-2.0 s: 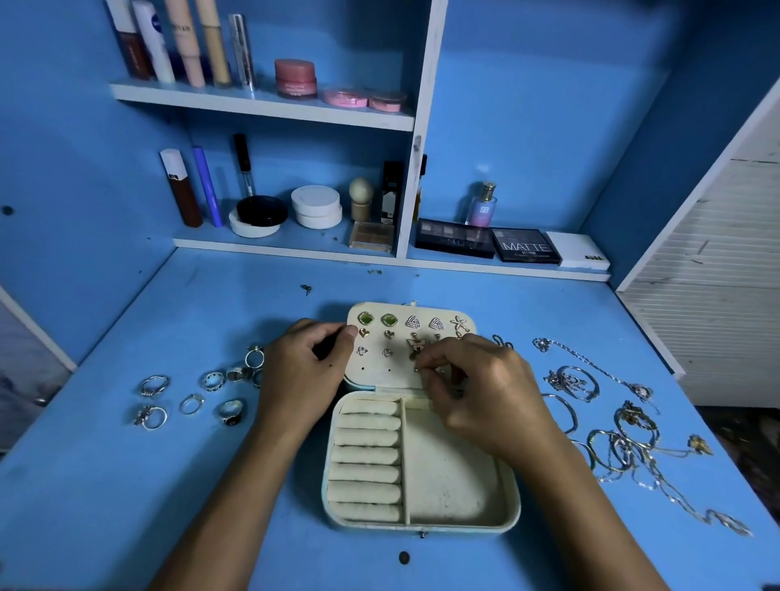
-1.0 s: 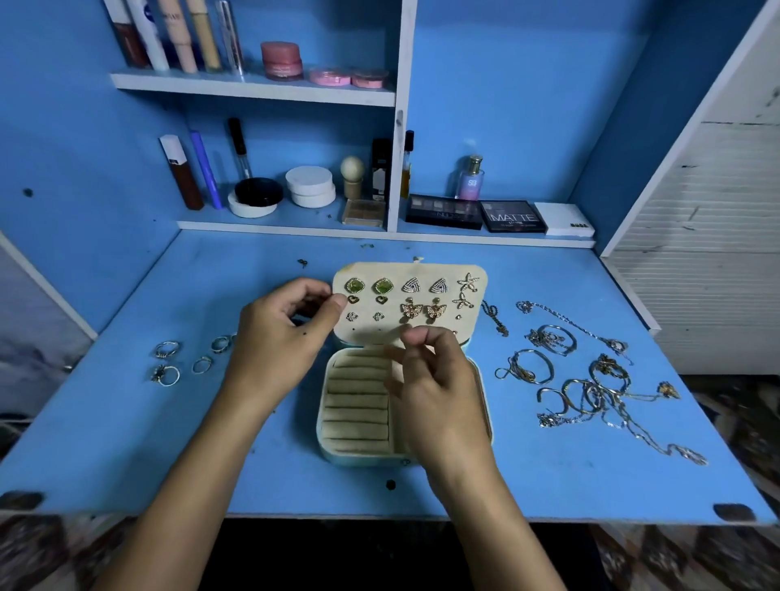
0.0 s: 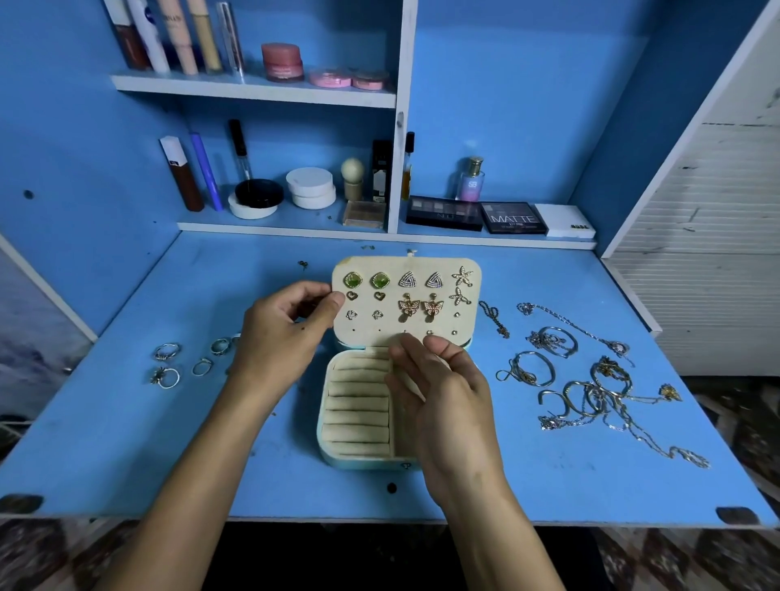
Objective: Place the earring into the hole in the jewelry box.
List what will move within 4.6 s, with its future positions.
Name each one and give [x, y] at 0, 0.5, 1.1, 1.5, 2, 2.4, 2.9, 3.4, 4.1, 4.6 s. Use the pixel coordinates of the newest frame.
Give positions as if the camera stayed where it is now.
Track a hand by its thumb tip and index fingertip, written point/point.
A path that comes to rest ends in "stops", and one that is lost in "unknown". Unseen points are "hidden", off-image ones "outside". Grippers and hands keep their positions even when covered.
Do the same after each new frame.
cream earring panel of the jewelry box: [405, 301] [409, 311] [407, 359] [406, 361] stops
tiny metal earring back: [364, 247] [364, 247] [364, 247] [364, 247] hidden hidden hidden hidden [413, 333] [409, 341]
left hand: [336, 294]/[339, 290] [339, 312]/[339, 311] [329, 272]/[344, 284] [357, 244]/[358, 246] [371, 244]/[369, 242] [368, 239]/[368, 240] [363, 229]/[362, 227] [385, 235]/[387, 236] [409, 333]/[413, 328] [409, 341]/[414, 337]
right hand: [418, 352]/[417, 341] [432, 354]/[422, 343] [469, 350]/[427, 340] [482, 355]/[424, 337] [502, 350]/[433, 333] [496, 351]/[431, 334] stops

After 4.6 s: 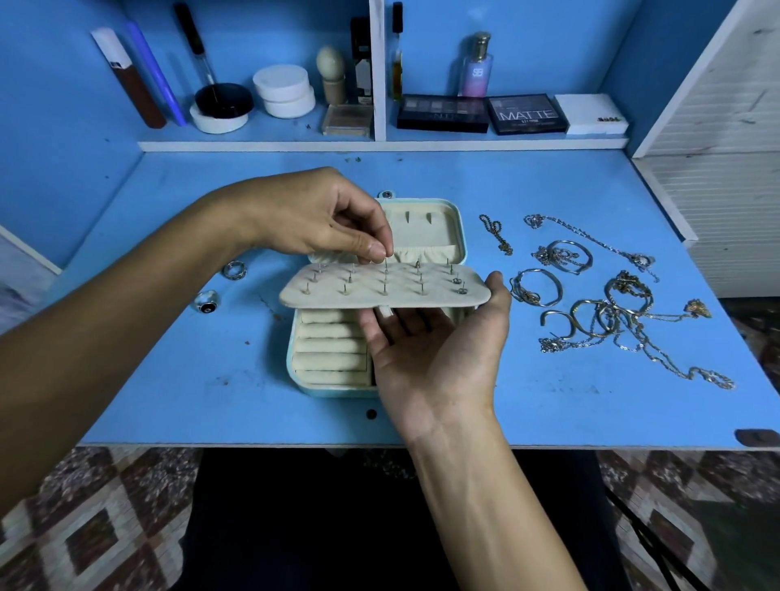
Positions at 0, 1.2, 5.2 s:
left hand: [386, 257]/[396, 254] [390, 258]/[397, 254] [360, 301]/[363, 264]

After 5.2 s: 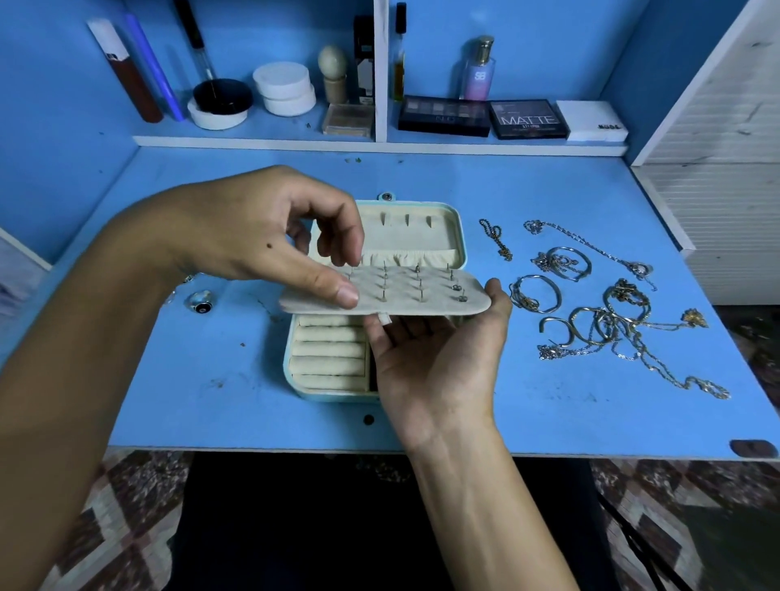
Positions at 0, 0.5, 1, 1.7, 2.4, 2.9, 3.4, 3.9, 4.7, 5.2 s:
cream earring panel of the jewelry box: [385, 290] [389, 275] [384, 234] [386, 215] [388, 232] stops
small dark stud earring: hidden hidden hidden hidden [274, 171] hidden hidden hidden [325, 197] [357, 251]
left hand: [362, 307]/[364, 268] [352, 282]/[358, 251] [361, 187]/[345, 184] [341, 152]/[341, 161] [335, 188]/[346, 186] [297, 169]/[304, 162] [279, 183]/[282, 173] [279, 179]/[281, 174] [323, 203]/[323, 196] [353, 254]/[354, 245]

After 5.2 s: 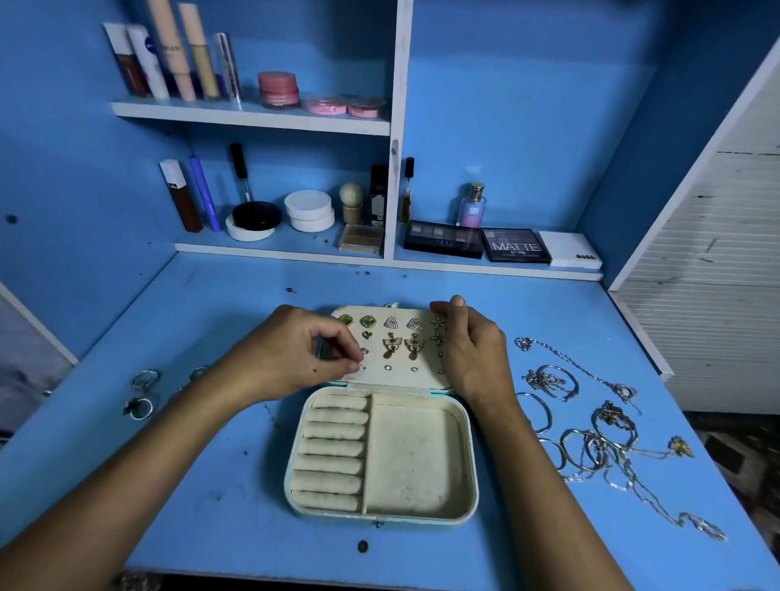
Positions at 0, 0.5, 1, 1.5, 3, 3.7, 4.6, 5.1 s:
cream earring panel of the jewelry box: [389, 347] [389, 347] [391, 344] [391, 344] [387, 343] [386, 339] [396, 394] [395, 405]
tiny metal earring back: [360, 274] [360, 274] [360, 274] [360, 274] hidden hidden hidden [370, 347]
left hand: [358, 367]/[359, 361] [359, 370]/[368, 365] [355, 339]/[347, 305] [361, 362]/[350, 317] [364, 359]/[345, 325] [361, 360]/[342, 316] [344, 391]/[326, 353] [318, 399]/[327, 364]
right hand: [461, 297]/[432, 303] [460, 296]/[431, 304] [465, 295]/[435, 299] [468, 292]/[436, 299] [359, 268]/[354, 269] [381, 265]/[379, 270] [412, 293]/[413, 301] [374, 346]/[369, 352]

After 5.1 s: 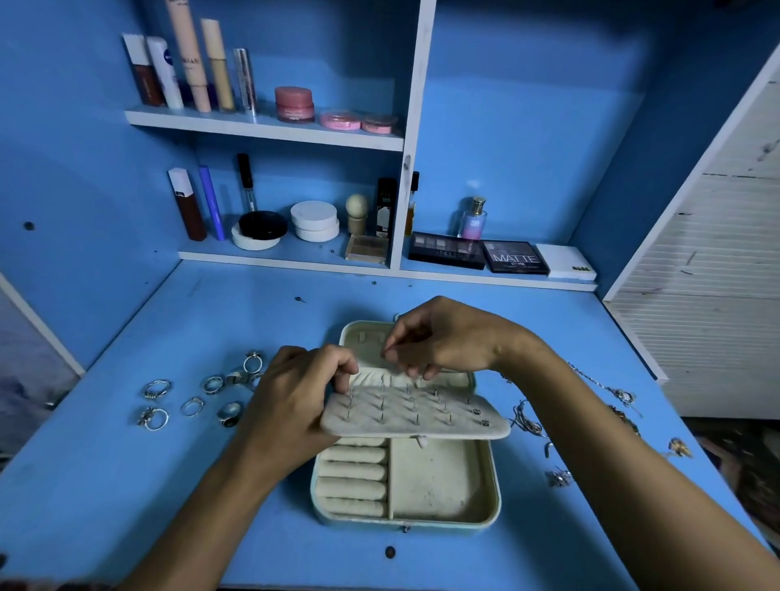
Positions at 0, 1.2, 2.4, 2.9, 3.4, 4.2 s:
cream earring panel of the jewelry box: [414, 412] [414, 411] [415, 412] [416, 411] [416, 401] [412, 346]
tiny metal earring back: [386, 356] [380, 381] [378, 388] hidden hidden hidden
left hand: [337, 407]/[351, 372] [341, 407]/[351, 372] [336, 417]/[353, 375] [330, 414]/[352, 373] [356, 393]/[347, 361] [383, 378]/[347, 327]
right hand: [392, 355]/[387, 361] [381, 377]/[381, 381] [382, 382]/[375, 384] [381, 379]/[376, 385] [388, 364]/[376, 370] [483, 276]/[447, 290]

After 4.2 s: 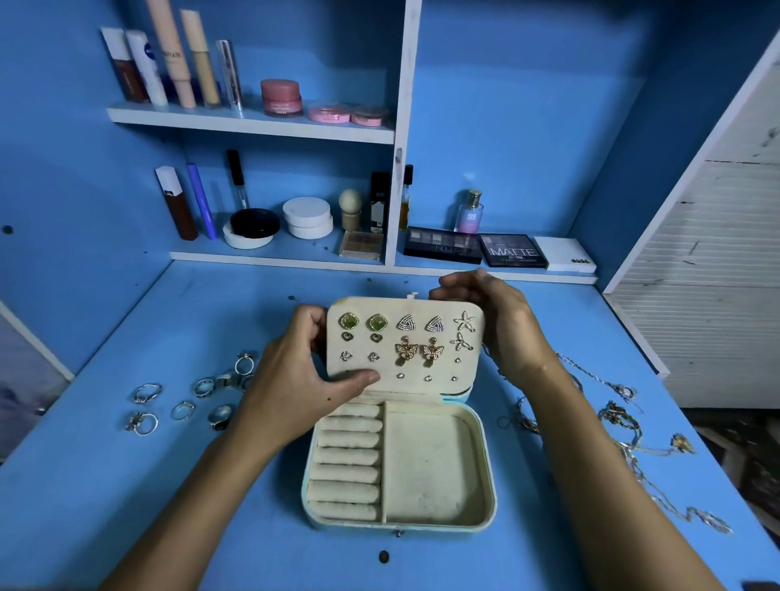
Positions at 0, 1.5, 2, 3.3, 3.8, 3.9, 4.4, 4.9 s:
small dark stud earring: [292, 297] [292, 297] [298, 298] [351, 370] [354, 371] [351, 372] hidden hidden
left hand: [376, 378]/[338, 327] [289, 303]/[288, 290] [294, 298]/[296, 294] [348, 376]/[358, 361] [357, 377]/[362, 366] [345, 360]/[354, 349] [353, 367]/[352, 343] [356, 367]/[351, 342]
right hand: [477, 271]/[441, 286] [465, 294]/[434, 310] stops

